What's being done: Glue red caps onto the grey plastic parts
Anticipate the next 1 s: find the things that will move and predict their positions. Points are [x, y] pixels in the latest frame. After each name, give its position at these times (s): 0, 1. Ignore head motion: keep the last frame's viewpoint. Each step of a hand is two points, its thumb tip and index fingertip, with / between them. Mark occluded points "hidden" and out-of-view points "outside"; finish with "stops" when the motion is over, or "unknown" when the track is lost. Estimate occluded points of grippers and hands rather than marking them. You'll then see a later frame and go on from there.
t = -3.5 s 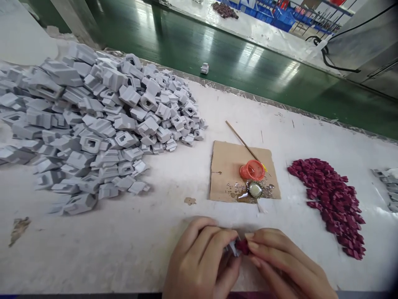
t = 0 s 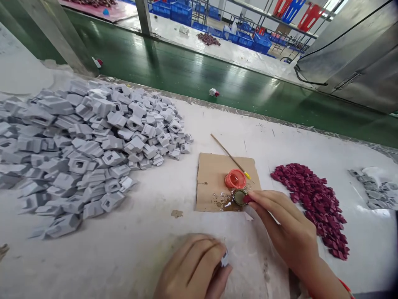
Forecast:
red cap: [248, 199] [228, 253]
right hand: [257, 203]/[247, 197] [235, 260]/[234, 259]

